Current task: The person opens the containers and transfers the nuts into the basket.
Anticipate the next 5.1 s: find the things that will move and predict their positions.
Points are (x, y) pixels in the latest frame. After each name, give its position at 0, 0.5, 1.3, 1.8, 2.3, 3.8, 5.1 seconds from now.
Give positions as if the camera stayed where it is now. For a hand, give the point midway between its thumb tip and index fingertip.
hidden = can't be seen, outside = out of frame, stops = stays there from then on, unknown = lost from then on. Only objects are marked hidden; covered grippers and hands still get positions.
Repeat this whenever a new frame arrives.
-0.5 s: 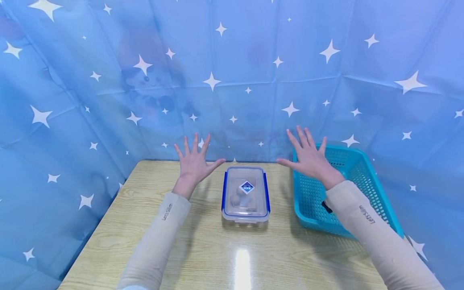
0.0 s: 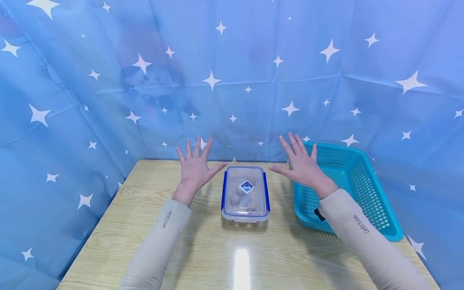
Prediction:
left hand: (225, 151) (227, 156) (228, 167) (232, 175) (234, 182) (232, 187) (232, 188)
right hand: (281, 152) (274, 160) (265, 174) (265, 180) (266, 185) (272, 187) unknown

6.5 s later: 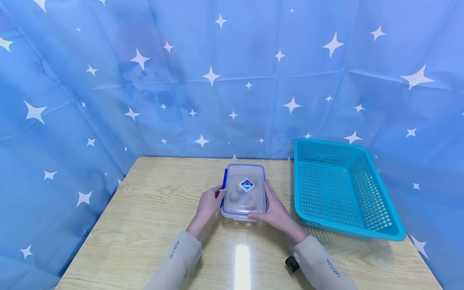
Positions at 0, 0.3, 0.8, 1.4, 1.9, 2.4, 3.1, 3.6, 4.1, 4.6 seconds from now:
clear plastic lid with blue seal: (245, 189) (245, 190) (245, 188) (244, 189) (245, 189) (245, 188) (245, 184) (245, 174) (246, 164) (246, 160)
left hand: (230, 187) (230, 191) (227, 193) (228, 189) (232, 188) (233, 187) (230, 182) (227, 172) (228, 167) (228, 167)

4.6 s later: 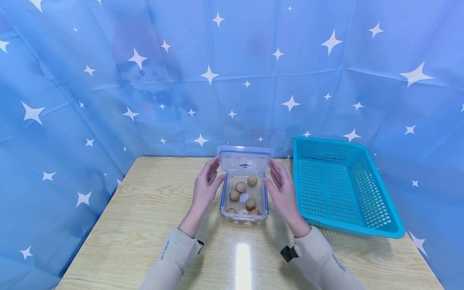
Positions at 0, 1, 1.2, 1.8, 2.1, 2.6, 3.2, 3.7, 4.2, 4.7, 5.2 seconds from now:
clear plastic lid with blue seal: (245, 160) (244, 163) (243, 162) (243, 161) (240, 161) (232, 162) (214, 168) (195, 177) (186, 188) (184, 193) (183, 197)
left hand: (226, 166) (224, 166) (225, 165) (226, 167) (225, 170) (216, 171) (198, 178) (179, 188) (169, 198) (168, 204) (170, 207)
right hand: (273, 168) (271, 169) (271, 170) (270, 171) (267, 172) (257, 175) (238, 183) (218, 191) (206, 199) (202, 206) (201, 209)

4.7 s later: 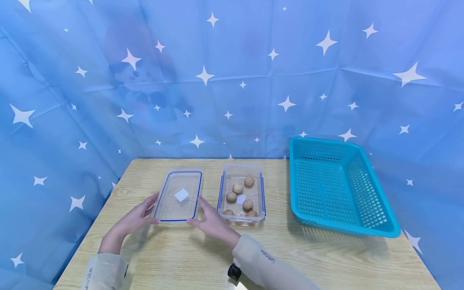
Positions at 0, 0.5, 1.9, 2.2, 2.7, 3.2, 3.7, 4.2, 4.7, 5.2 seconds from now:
left hand: (164, 206) (166, 209) (182, 193) (189, 191) (203, 191) (221, 196) (229, 201) (230, 203) stops
right hand: (198, 208) (197, 211) (202, 198) (212, 192) (231, 187) (238, 187) (241, 190) (238, 194) (236, 197) (235, 201)

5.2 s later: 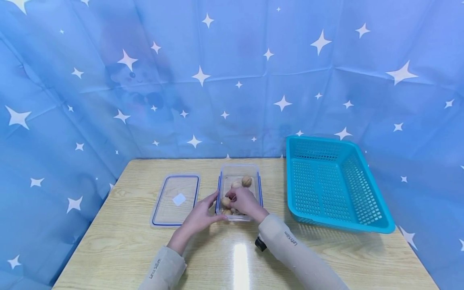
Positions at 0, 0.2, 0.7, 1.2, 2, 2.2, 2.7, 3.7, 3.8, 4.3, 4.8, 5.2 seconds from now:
brown walnut: (226, 202) (226, 200) (229, 187) (238, 168) (285, 146) (293, 146) (301, 156) (297, 182) stops
right hand: (232, 201) (232, 199) (234, 186) (245, 168) (293, 146) (301, 146) (309, 156) (303, 182) (303, 183) (306, 175) (303, 166) (299, 160)

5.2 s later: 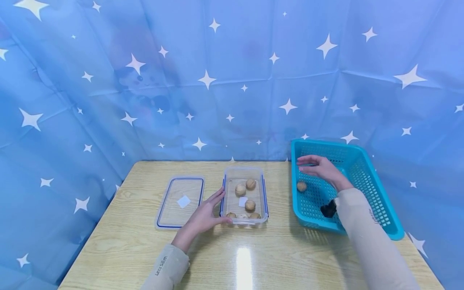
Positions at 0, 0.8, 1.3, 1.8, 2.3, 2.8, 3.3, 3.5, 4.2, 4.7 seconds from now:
right hand: (304, 164) (283, 164) (267, 173) (253, 184) (245, 193) (243, 198) (239, 202) (237, 204) (235, 212) (235, 214)

